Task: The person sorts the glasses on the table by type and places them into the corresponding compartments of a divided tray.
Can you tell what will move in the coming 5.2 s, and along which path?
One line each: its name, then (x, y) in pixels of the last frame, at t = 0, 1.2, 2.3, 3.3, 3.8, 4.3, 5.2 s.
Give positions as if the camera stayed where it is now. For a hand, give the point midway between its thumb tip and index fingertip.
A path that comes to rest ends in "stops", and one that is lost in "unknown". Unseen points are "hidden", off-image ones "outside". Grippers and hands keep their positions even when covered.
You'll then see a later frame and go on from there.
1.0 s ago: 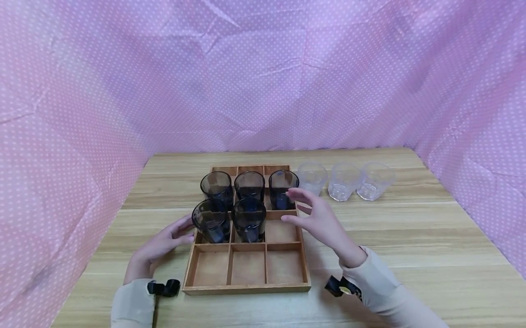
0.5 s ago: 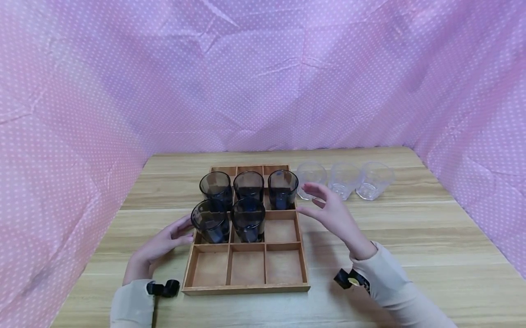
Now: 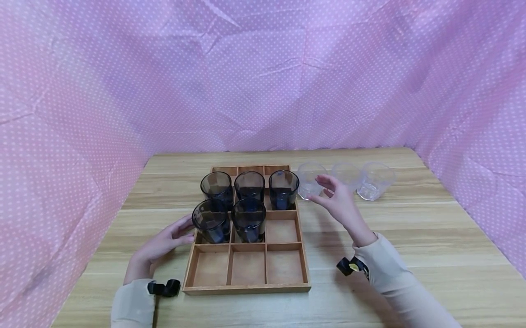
clear faceted glass: (311, 181) (311, 181) (311, 182) (311, 181) (314, 184) (317, 193) (310, 216)
right hand: (313, 187) (319, 174) (314, 183) (317, 177) (321, 182) (323, 193) (316, 216)

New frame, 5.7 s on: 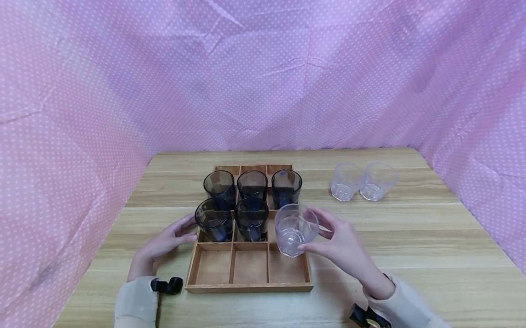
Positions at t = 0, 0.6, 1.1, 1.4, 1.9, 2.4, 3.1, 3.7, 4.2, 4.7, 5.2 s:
clear faceted glass: (295, 229) (274, 240) (257, 246) (243, 249) (225, 250) (214, 254) (210, 257) (210, 260) stops
right hand: (301, 229) (279, 241) (261, 246) (246, 249) (227, 252) (215, 254) (209, 257) (210, 262) stops

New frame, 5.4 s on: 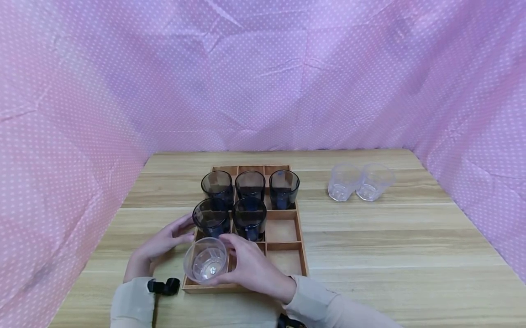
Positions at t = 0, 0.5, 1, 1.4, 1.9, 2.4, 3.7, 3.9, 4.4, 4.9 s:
right hand: (209, 262) (225, 264) (241, 262) (259, 254) (279, 245) (302, 234) (347, 202) (351, 198) (358, 188) (357, 182)

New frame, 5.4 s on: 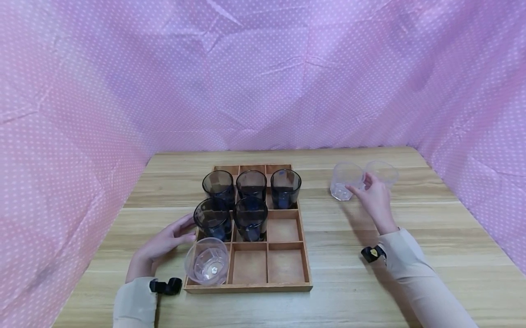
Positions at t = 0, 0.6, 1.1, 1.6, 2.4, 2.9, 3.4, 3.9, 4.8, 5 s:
clear faceted glass: (346, 180) (345, 181) (344, 182) (340, 186) (336, 194) (330, 205) (323, 216) (314, 227) (280, 243) (275, 244)
right hand: (357, 180) (352, 179) (350, 180) (345, 186) (341, 194) (336, 204) (330, 216) (320, 227) (285, 243) (280, 244)

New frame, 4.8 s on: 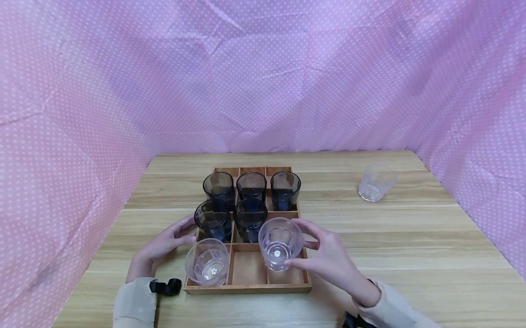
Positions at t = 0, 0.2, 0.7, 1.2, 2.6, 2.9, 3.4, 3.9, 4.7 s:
clear faceted glass: (280, 243) (275, 244) (265, 246) (255, 252) (252, 261) stops
right hand: (285, 244) (280, 245) (269, 247) (260, 252) (255, 263) stops

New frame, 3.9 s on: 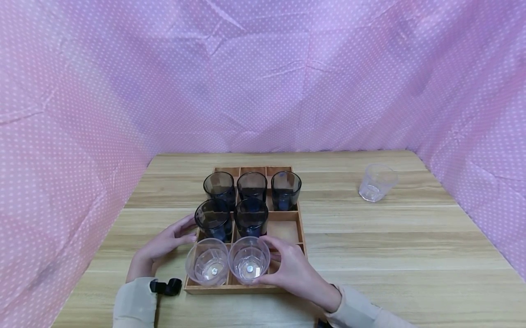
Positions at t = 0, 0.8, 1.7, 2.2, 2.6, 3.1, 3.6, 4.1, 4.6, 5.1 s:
right hand: (253, 263) (253, 262) (252, 262) (253, 261) (266, 253) (281, 243) (295, 238) (310, 233) (331, 228) (349, 225)

